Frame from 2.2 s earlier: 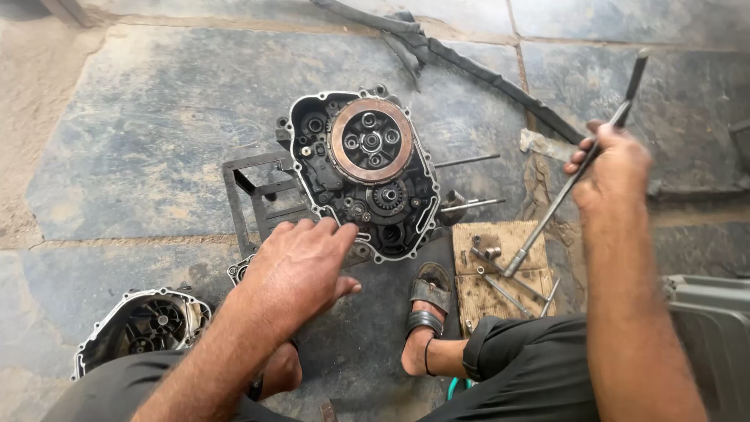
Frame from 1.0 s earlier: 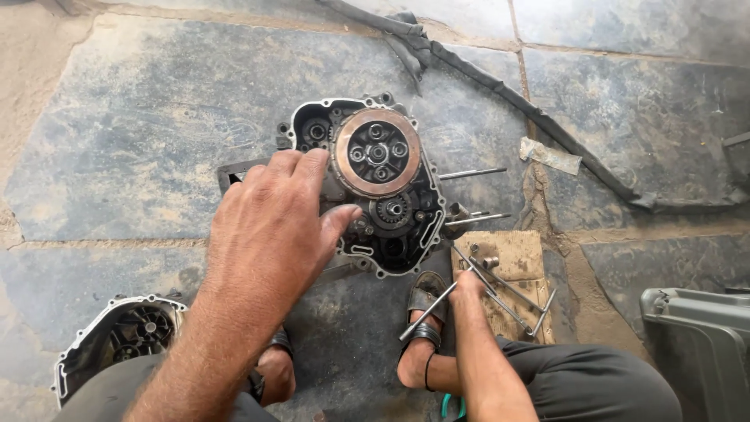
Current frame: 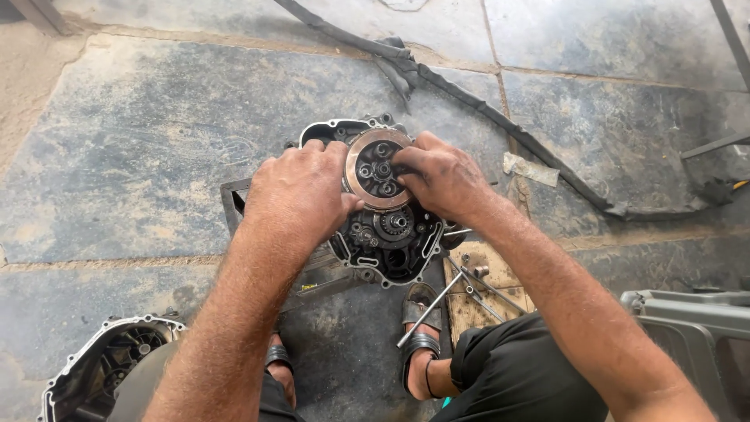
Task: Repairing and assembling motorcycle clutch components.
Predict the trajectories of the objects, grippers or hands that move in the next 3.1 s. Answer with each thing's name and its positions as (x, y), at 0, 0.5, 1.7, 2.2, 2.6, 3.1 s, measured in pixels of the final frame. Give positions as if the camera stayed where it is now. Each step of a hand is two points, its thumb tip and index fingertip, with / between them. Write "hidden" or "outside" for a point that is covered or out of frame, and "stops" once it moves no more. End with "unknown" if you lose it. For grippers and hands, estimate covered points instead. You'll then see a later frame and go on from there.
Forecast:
bunch of black clutch coil springs: (382, 170) (392, 172) (344, 180) (401, 295) (398, 321) (396, 325)
left hand: (361, 208)/(331, 165) (365, 185)/(367, 173) (345, 124)/(343, 122) (392, 248)/(410, 270) (372, 292)/(410, 298) (367, 293)/(414, 287)
right hand: (402, 181)/(397, 162) (392, 154)/(391, 133) (394, 196)/(401, 179) (418, 291)/(415, 282) (396, 332)/(392, 311) (380, 341)/(389, 301)

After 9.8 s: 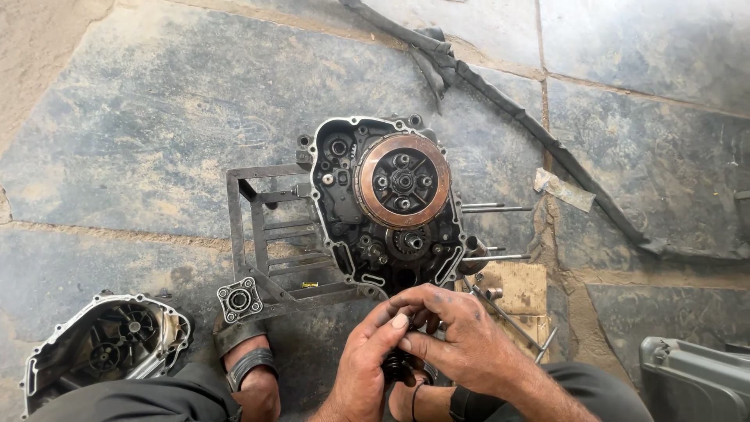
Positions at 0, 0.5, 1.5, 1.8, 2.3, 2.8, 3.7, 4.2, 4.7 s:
bunch of black clutch coil springs: (397, 362) (401, 370) (433, 352) (431, 348) (433, 348) (432, 345) (392, 363) (374, 341) (385, 323)
left hand: (396, 314)/(419, 299) (401, 316)/(423, 301) (450, 355)/(458, 340) (449, 351)/(457, 332) (450, 350)/(459, 337) (447, 347)/(458, 335) (383, 331)/(402, 321) (375, 317)/(381, 298) (370, 291)/(390, 286)
right hand: (400, 337)/(393, 306) (401, 343)/(395, 303) (406, 210)/(415, 183) (408, 207)/(419, 188) (408, 205)/(418, 192) (404, 205)/(415, 195) (638, 195)/(617, 196) (732, 287)/(712, 281) (458, 328)/(427, 302)

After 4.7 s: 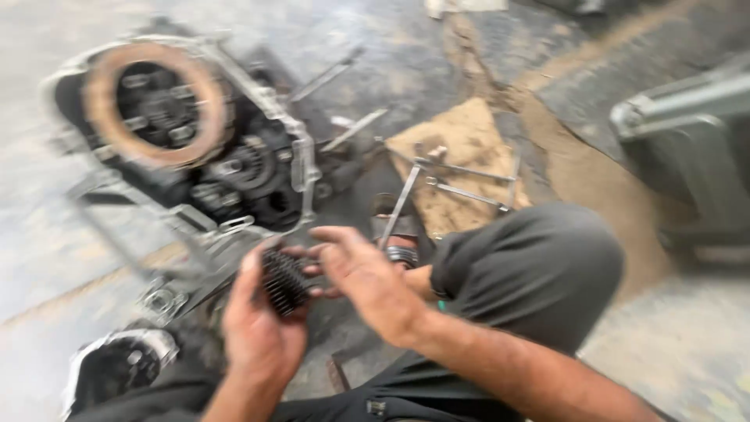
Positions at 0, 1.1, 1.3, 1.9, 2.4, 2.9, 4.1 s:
bunch of black clutch coil springs: (284, 281) (351, 268) (495, 190) (635, 119) (365, 162) outside hidden
left hand: (243, 260)/(274, 243) (399, 338)/(308, 246) (348, 302)/(238, 213) (111, 305)/(80, 252) (197, 258)/(235, 213) outside (163, 343)/(152, 338)
right hand: (332, 253)/(309, 240) (361, 224)/(338, 227) (500, 173)/(492, 151) (639, 107)/(644, 85) (416, 148)/(386, 161) outside/(122, 389) (382, 208)/(376, 212)

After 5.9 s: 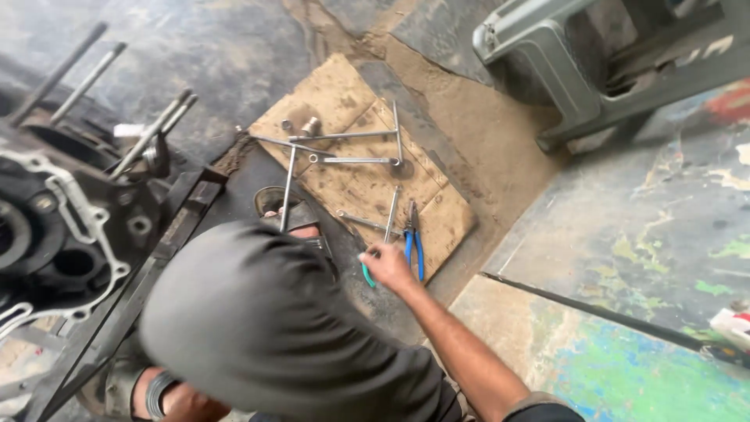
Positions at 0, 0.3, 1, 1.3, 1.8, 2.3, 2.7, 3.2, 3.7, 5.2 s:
green-handled needle-nose pliers: (367, 270) (367, 270) (367, 270) (374, 260) (387, 241) (404, 216) hidden hidden outside outside
right hand: (362, 253)/(368, 251) (379, 248)/(385, 250) (384, 242)/(391, 241) (379, 276)/(384, 262) (426, 276)/(423, 256) (446, 221)/(436, 190) (311, 31)/outside (5, 135)/outside (85, 237)/(48, 167) outside

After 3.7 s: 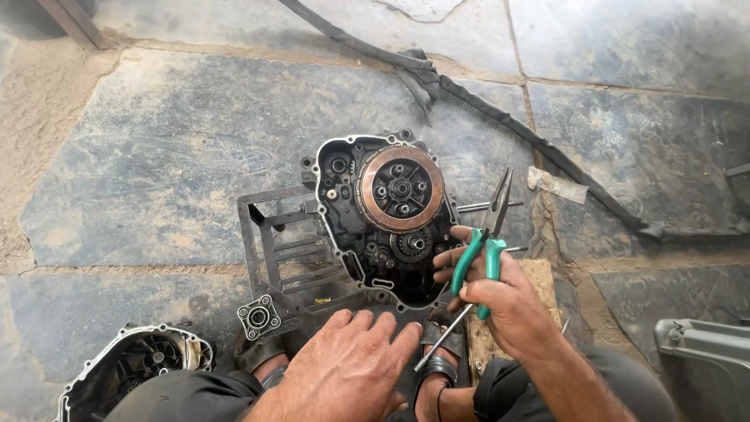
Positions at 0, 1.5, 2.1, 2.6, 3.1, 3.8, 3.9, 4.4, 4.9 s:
green-handled needle-nose pliers: (486, 240) (487, 289) (634, 265) (606, 259) (583, 253) (595, 254) (608, 254) (670, 250) (669, 255)
left hand: (395, 404)/(406, 328) (373, 272)/(396, 297) (371, 249)/(353, 133) (363, 246)/(371, 146) (365, 244)/(376, 152) (408, 242)/(398, 138) (403, 240)/(399, 145) (394, 235)/(398, 149) (391, 229)/(394, 150)
right hand: (470, 291)/(455, 233) (461, 298)/(446, 243) (612, 234)/(578, 206) (589, 226)/(552, 207) (566, 218)/(529, 198) (574, 220)/(533, 196) (579, 222)/(538, 198) (622, 230)/(571, 202) (620, 230)/(570, 205)

